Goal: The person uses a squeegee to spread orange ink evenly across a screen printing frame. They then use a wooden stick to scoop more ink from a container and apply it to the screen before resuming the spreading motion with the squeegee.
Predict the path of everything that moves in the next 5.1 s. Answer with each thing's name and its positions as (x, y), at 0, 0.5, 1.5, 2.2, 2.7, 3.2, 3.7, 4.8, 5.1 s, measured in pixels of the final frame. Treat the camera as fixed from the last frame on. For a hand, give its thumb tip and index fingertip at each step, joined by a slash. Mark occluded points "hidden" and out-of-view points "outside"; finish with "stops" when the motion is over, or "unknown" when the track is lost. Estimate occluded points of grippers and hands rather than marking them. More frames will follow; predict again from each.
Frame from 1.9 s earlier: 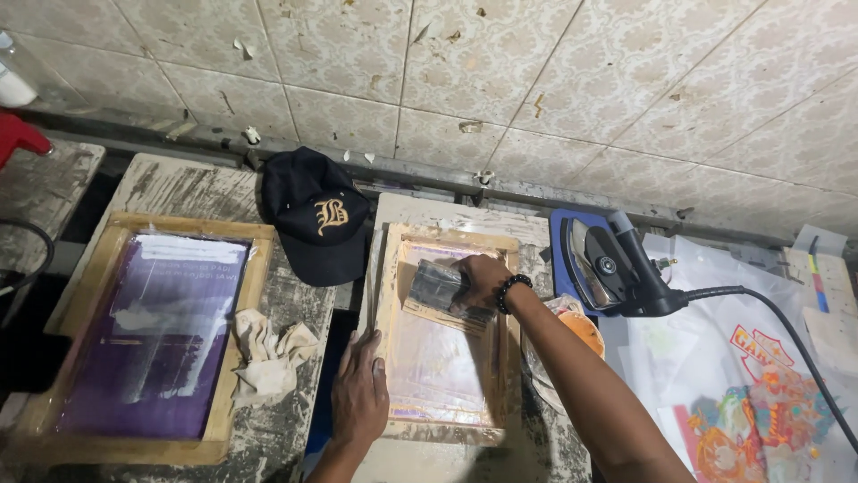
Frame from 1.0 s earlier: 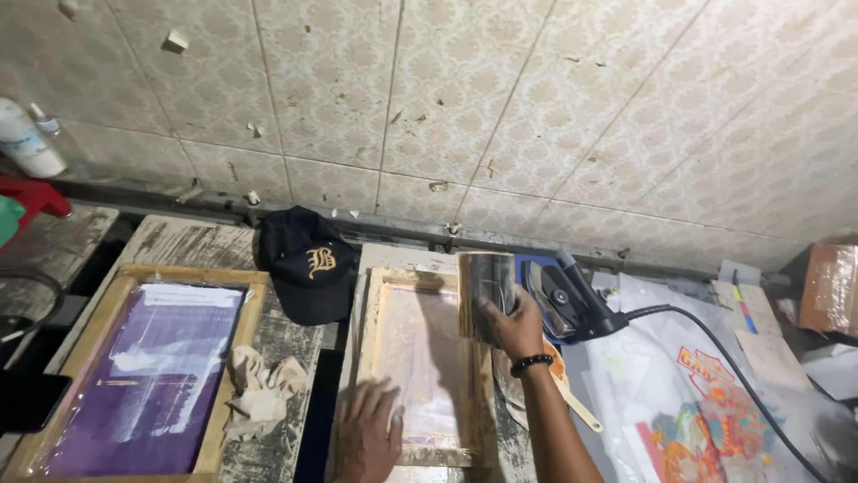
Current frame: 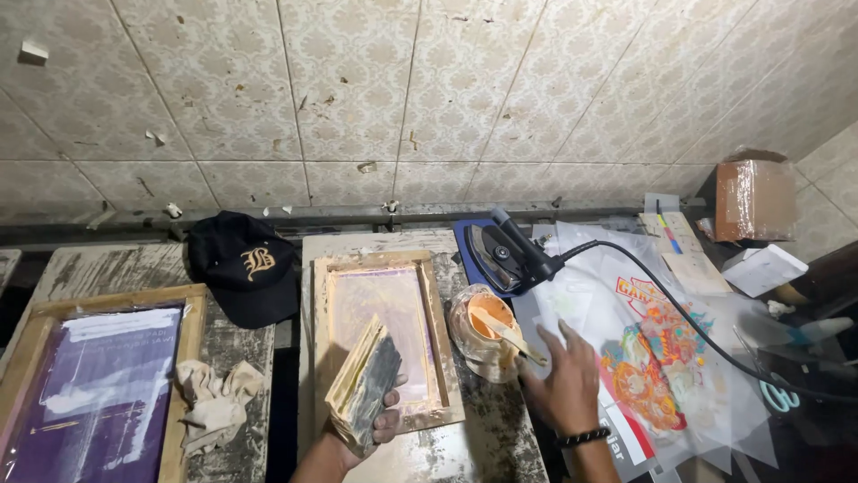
ink-stained squeegee: (365, 385) (383, 379) (365, 353) (371, 353) (371, 353) (369, 355) (372, 362) (353, 374) (350, 374)
flat wooden stick: (511, 337) (502, 329) (464, 399) (462, 399) (461, 401) (459, 395) (458, 377) (436, 323) (428, 314)
left hand: (369, 372)/(398, 379) (362, 350)/(351, 343) (348, 325)/(324, 317) (353, 322)/(323, 313) (355, 322)/(322, 314) (353, 326)/(322, 314) (352, 331)/(325, 317) (331, 343)/(320, 338) (327, 343)/(309, 334)
right hand: (518, 362)/(541, 325) (527, 353)/(532, 357) (501, 410)/(493, 415) (504, 406)/(495, 411) (501, 407)/(495, 415) (498, 401)/(486, 401) (498, 387)/(490, 387) (468, 336)/(463, 338) (454, 332)/(449, 334)

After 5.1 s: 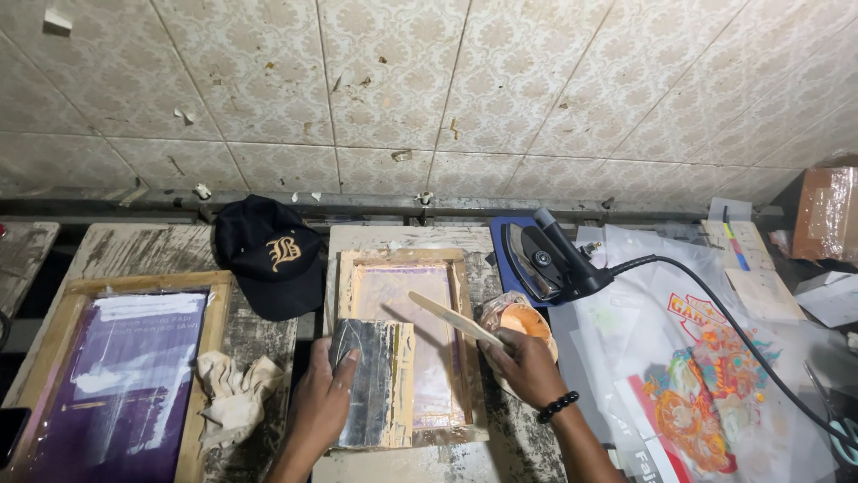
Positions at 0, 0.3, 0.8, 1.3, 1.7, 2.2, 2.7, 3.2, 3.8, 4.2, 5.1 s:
ink-stained squeegee: (373, 382) (372, 384) (371, 381) (367, 378) (367, 376) (369, 374) (380, 368) (388, 372) (390, 372) (392, 372) (393, 363)
flat wooden stick: (459, 322) (418, 322) (430, 316) (406, 314) (411, 315) (459, 336) (487, 337) (472, 333) (470, 345) (472, 361) (471, 393)
left hand: (351, 350)/(333, 335) (353, 348)/(329, 335) (352, 344)/(332, 334) (347, 341)/(326, 333) (346, 340)/(328, 330) (351, 339)/(331, 330) (364, 338)/(344, 330) (374, 351)/(372, 339) (382, 347)/(377, 339) (383, 350)/(375, 333) (381, 340)/(372, 329)
right hand: (486, 345)/(481, 346) (448, 346)/(442, 345) (471, 334)/(446, 350) (426, 371)/(426, 334) (434, 379)/(431, 337) (467, 386)/(466, 360) (511, 376)/(494, 364) (497, 369)/(485, 355) (497, 381)/(486, 366) (499, 395)/(485, 382) (495, 424)/(479, 423)

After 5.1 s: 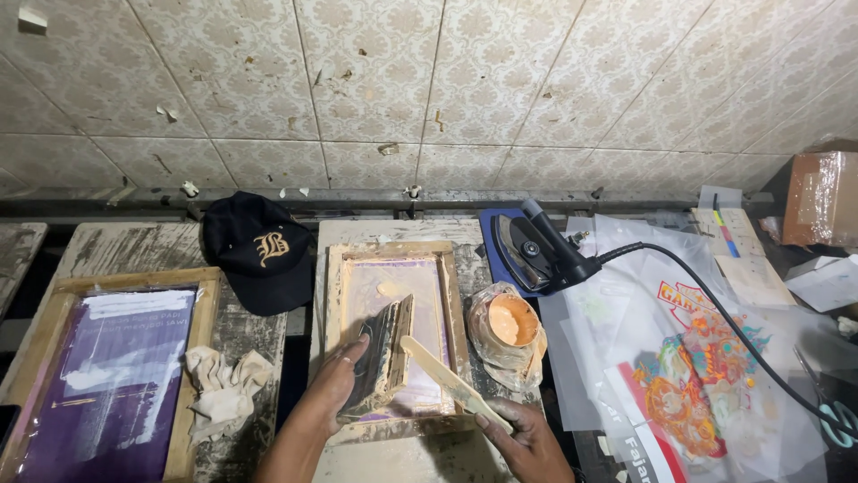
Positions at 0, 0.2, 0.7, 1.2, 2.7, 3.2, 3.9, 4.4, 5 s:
ink-stained squeegee: (378, 356) (377, 355) (359, 352) (348, 357) (361, 358) (372, 353) (380, 373) stops
flat wooden stick: (454, 384) (454, 391) (451, 389) (429, 303) (483, 337) (503, 330) (482, 320) stops
left hand: (365, 333)/(358, 323) (364, 334)/(361, 338) (344, 331)/(338, 335) (330, 332)/(329, 333) (348, 343)/(369, 341) (371, 368)/(360, 359) (325, 372)/(364, 383) (328, 380)/(360, 383) (331, 377)/(367, 389)
right hand: (478, 414)/(462, 412) (477, 421)/(468, 426) (475, 428)/(458, 427) (444, 349)/(440, 316) (511, 372)/(502, 359) (539, 370)/(520, 365) (514, 342)/(498, 337) (518, 339)/(502, 336) (521, 344)/(508, 343)

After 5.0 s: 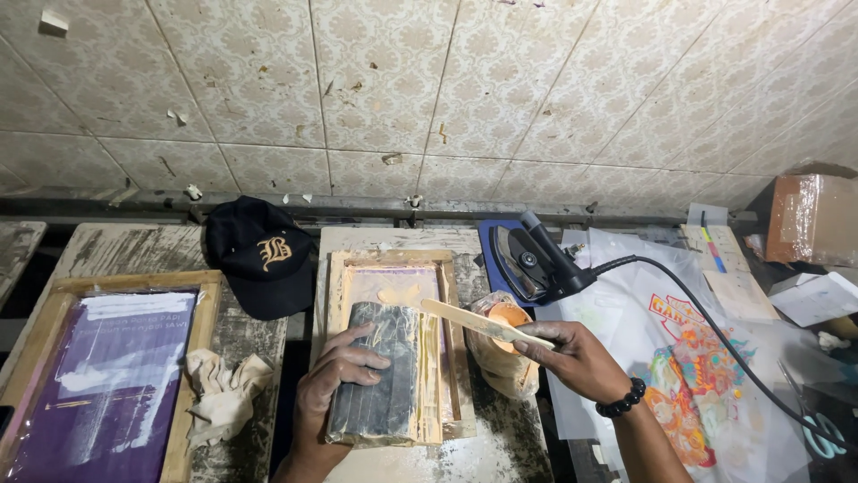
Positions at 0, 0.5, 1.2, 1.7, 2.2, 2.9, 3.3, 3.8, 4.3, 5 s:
ink-stained squeegee: (383, 374) (382, 372) (376, 364) (376, 365) (347, 347) (311, 365) (314, 361) (318, 363) stops
flat wooden stick: (485, 325) (486, 337) (482, 376) (482, 399) (471, 411) (409, 307) (407, 309) (406, 315) (409, 344) (458, 377)
left hand: (335, 373)/(369, 386) (342, 368)/(370, 381) (372, 375)/(367, 370) (377, 376)/(364, 367) (345, 366)/(336, 352) (311, 381)/(298, 369) (315, 378)/(303, 368) (322, 389)/(306, 366) (315, 385)/(306, 370) (310, 376)/(304, 372)
right hand: (519, 346)/(506, 345) (519, 359)/(506, 358) (516, 397)/(504, 399) (515, 421)/(505, 428) (503, 430)/(505, 445) (436, 358)/(427, 319) (426, 361)/(418, 327) (433, 367)/(416, 333) (428, 404)/(417, 361) (502, 408)/(493, 396)

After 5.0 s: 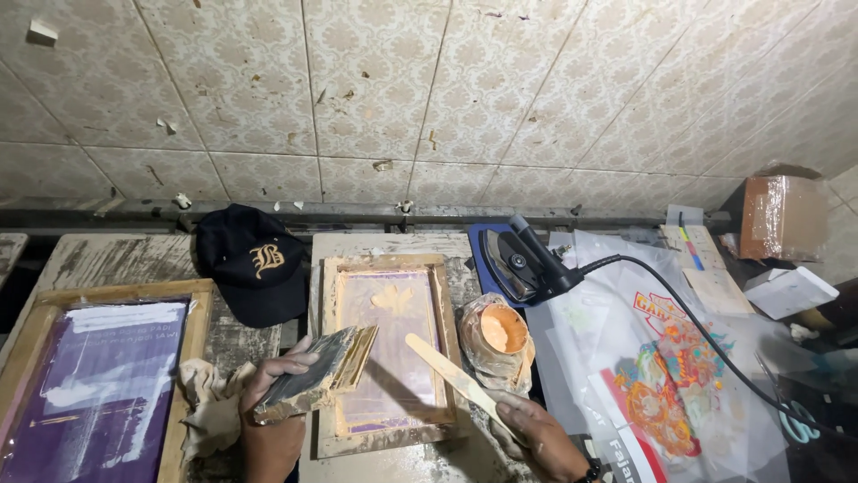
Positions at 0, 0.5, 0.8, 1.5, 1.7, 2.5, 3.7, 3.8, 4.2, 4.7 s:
ink-stained squeegee: (316, 374) (331, 397) (329, 408) (305, 428) (310, 417) (357, 406) (386, 411) (386, 412) (380, 375) (393, 272)
flat wooden stick: (456, 377) (499, 377) (452, 383) (372, 329) (375, 331) (533, 350) (520, 347) stops
left hand: (310, 381)/(304, 377) (329, 406)/(318, 398) (329, 417)/(317, 407) (307, 443)/(293, 431) (312, 431)/(298, 422) (366, 429)/(332, 401) (380, 409)/(362, 407) (380, 409)/(360, 397) (395, 388)/(386, 404) (361, 384)/(336, 349)
right hand: (499, 406)/(489, 395) (539, 417)/(524, 400) (464, 406)/(455, 379) (406, 379)/(386, 348) (412, 393)/(393, 355) (545, 355)/(544, 362) (419, 436)/(424, 430) (393, 456)/(393, 414) (400, 415)/(399, 391) (423, 279)/(411, 279)

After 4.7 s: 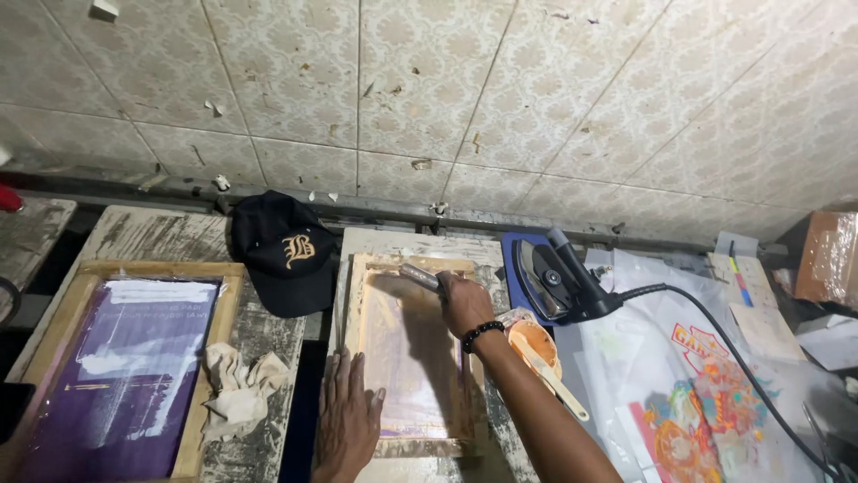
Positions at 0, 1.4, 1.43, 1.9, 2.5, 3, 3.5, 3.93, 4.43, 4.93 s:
ink-stained squeegee: (424, 280) (395, 320) (395, 323) (402, 342) (405, 341) (403, 340) (401, 338) (405, 336) (403, 347) (403, 338)
left hand: (381, 392)/(360, 353) (355, 387)/(337, 358) stops
right hand: (454, 291)/(441, 290) (405, 306)/(417, 331) (410, 313)/(415, 328) (422, 349)/(413, 341) (424, 333)/(421, 338) (423, 333)/(417, 337) (420, 344)/(413, 329) (426, 342)/(416, 320) (429, 344)/(419, 340) (424, 337)/(418, 335)

